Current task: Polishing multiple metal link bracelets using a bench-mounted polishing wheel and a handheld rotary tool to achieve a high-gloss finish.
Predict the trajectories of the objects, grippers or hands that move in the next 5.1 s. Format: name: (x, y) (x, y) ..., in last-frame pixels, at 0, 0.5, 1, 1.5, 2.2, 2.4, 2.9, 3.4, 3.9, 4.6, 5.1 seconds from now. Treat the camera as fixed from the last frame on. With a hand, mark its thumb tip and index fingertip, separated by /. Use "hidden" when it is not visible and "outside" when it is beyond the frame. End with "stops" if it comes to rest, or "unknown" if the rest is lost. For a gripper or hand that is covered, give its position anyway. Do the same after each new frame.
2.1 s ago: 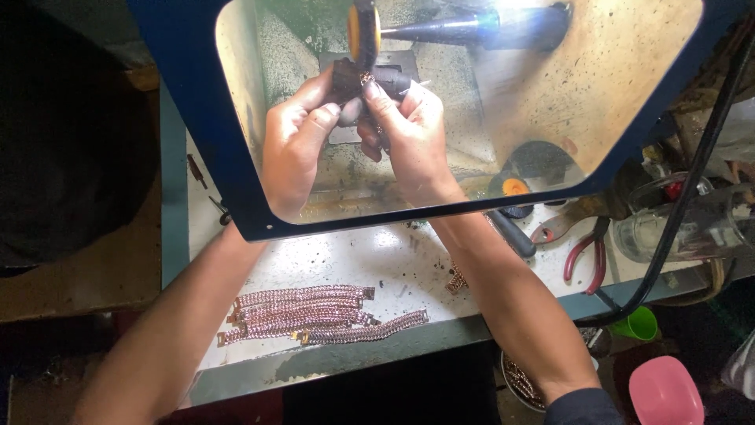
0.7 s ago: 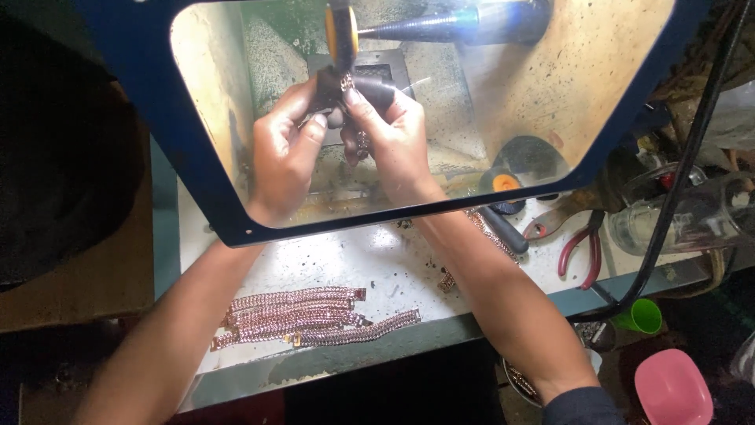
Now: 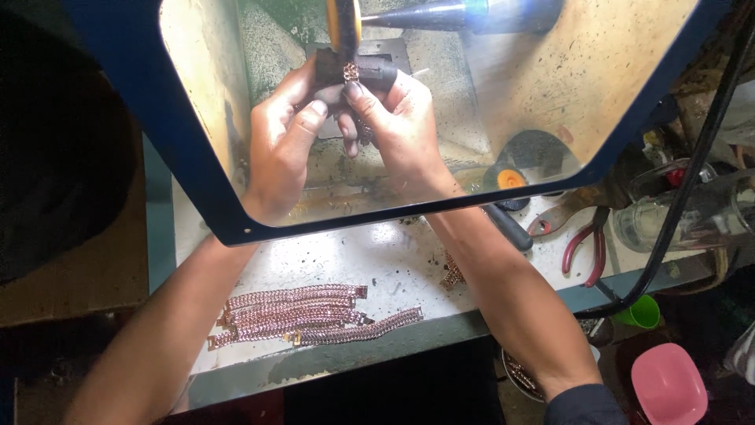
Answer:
rose-gold link bracelet: (352, 76) (350, 73) (347, 73) (349, 74) (347, 75) (346, 73) (343, 74) (339, 73) (349, 69) (338, 65) (331, 61)
black cylindrical support: (359, 71) (357, 71) (354, 70) (356, 71) (354, 71) (353, 71) (351, 72) (346, 71) (358, 64) (352, 58) (345, 61)
left hand: (328, 97)/(353, 55) (325, 99)/(349, 51) (322, 101)/(345, 51) (325, 102)/(344, 49) (318, 105)/(335, 48) (318, 105)/(337, 51) (317, 108)/(335, 51) (307, 107)/(322, 49) (320, 105)/(341, 53) (316, 99)/(338, 47) (305, 105)/(324, 39)
right hand: (345, 88)/(338, 79) (345, 83)/(334, 81) (344, 86)/(335, 83) (345, 92)/(337, 82) (341, 91)/(330, 77) (340, 85)/(332, 79) (335, 88)/(332, 81) (337, 85)/(325, 80) (344, 73)/(338, 75) (337, 69)/(325, 62) (332, 71)/(316, 62)

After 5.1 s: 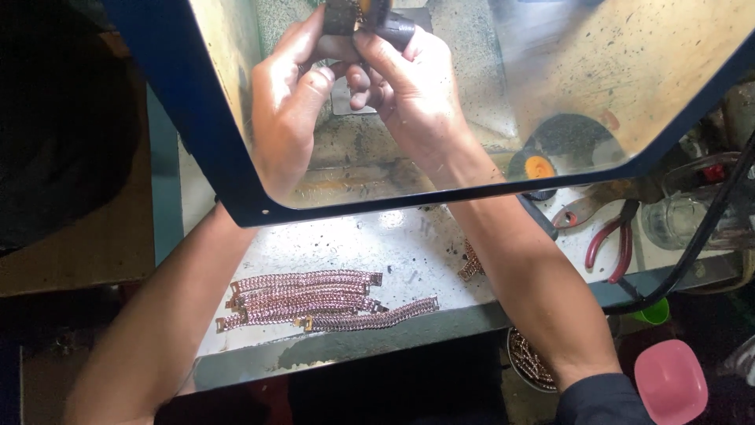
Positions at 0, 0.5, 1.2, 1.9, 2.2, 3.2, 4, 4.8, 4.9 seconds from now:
rose-gold link bracelet: (357, 24) (355, 46) (375, 65) (372, 84) (380, 43) stops
black cylindrical support: (373, 24) (373, 42) (436, 48) (392, 69) (389, 39) stops
left hand: (328, 73)/outside (348, 71)/(318, 46) (351, 79)/(364, 56) (352, 67)/(349, 40) (354, 56)/(341, 9) (337, 68)/(342, 6) (332, 80)/(345, 4) (332, 77)/(347, 1) (332, 83)/outside
right hand: (358, 35)/(339, 25) (347, 74)/(349, 37) (424, 73)/(407, 41) (370, 86)/(361, 93) (379, 47)/(374, 64) (379, 54)/(374, 62) (375, 61)/(369, 50) stops

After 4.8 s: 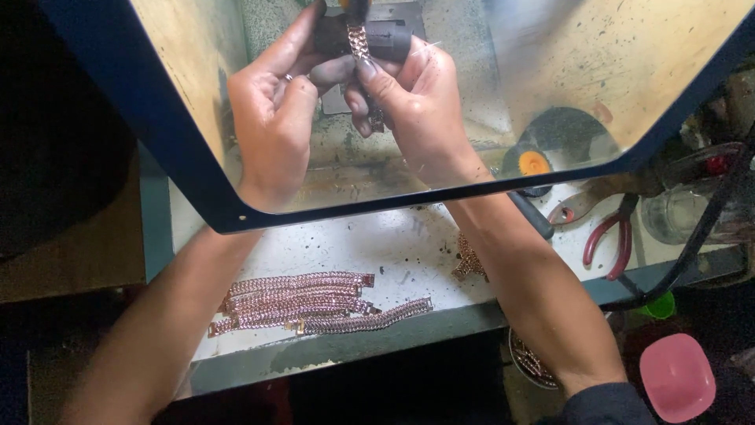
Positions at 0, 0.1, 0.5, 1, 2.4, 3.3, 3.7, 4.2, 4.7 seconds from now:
left hand: (314, 78)/outside (314, 84)/outside (315, 82)/outside (316, 81)/outside (311, 78)/outside (311, 75)/(330, 5) (313, 77)/(334, 4) (314, 78)/(335, 2) (313, 82)/(343, 5)

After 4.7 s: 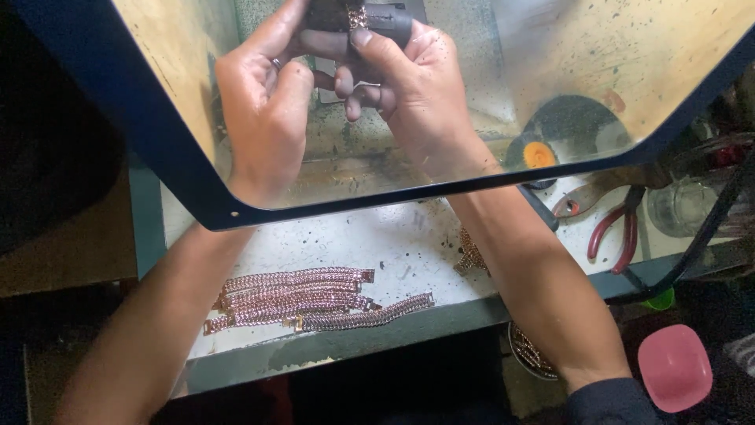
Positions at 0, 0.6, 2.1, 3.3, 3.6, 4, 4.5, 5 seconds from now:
rose-gold link bracelet: (357, 19) (353, 12) (354, 42) (360, 43) (367, 12) (376, 13) (358, 13) (359, 50)
black cylindrical support: (365, 19) (361, 14) (368, 42) (389, 39) (397, 13) (386, 19) (372, 15) (379, 24)
left hand: (309, 66)/outside (306, 63)/outside (330, 47)/(339, 25) (333, 33)/(333, 12) (339, 14)/outside (323, 7)/outside (308, 4)/outside (325, 29)/(318, 5)
right hand: (354, 35)/(343, 33) (350, 22)/(337, 17) (347, 74)/(335, 37) (369, 55)/(367, 63) (386, 13)/(395, 40) (396, 19)/(418, 48) (370, 21)/(377, 48) (347, 68)/(350, 15)

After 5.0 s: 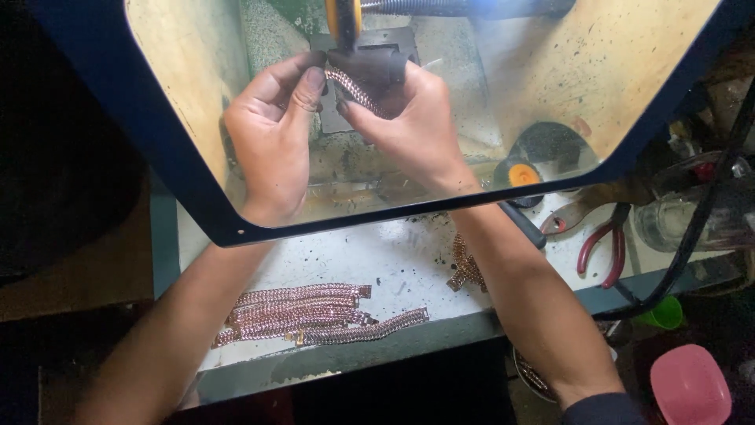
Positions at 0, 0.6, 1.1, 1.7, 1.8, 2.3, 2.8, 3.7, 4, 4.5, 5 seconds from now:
rose-gold link bracelet: (352, 89) (352, 73) (365, 61) (348, 62) (346, 65) (343, 89) (351, 73) (352, 69) stops
black cylindrical support: (368, 66) (374, 66) (373, 63) (361, 63) (361, 64) (355, 87) (364, 69) stops
left hand: (321, 73)/(315, 53) (335, 69)/(332, 62) (331, 47)/(332, 41) (307, 47)/(309, 41) (309, 52)/(309, 47) (307, 55)/(312, 48) (324, 64)/(331, 32) (322, 61)/(333, 29) (320, 62)/(329, 31) (321, 60)/(330, 33) (319, 62)/(322, 30)
right hand: (341, 104)/(343, 60) (360, 73)/(359, 85) (375, 69)/(381, 81) (353, 66)/(346, 79) (353, 75)/(342, 83) (347, 96)/(331, 93) (350, 85)/(340, 71) (351, 85)/(342, 76) (350, 81)/(340, 78) (350, 82)/(338, 70) (348, 80)/(337, 79)

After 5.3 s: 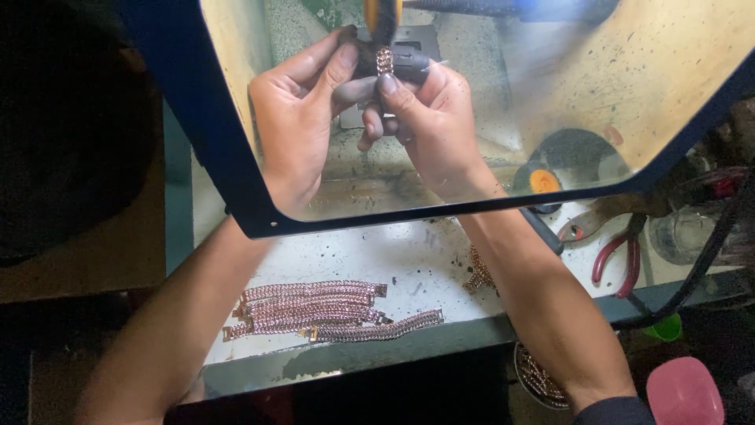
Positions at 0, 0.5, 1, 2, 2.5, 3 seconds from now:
rose-gold link bracelet: (385, 63) (386, 65) (384, 55) (381, 51) (380, 64) (415, 192)
black cylindrical support: (394, 63) (396, 61) (393, 56) (397, 44) (391, 63) (434, 198)
left hand: (354, 55)/(358, 23) (358, 55)/(360, 23) (354, 52)/(353, 19) (361, 26)/(356, 7) (340, 47)/(351, 25) (362, 152)/(346, 118)
right hand: (380, 83)/(366, 69) (382, 90)/(370, 76) (381, 70)/(361, 71) (368, 37)/(362, 50) (357, 64)/(356, 73) (429, 219)/(424, 209)

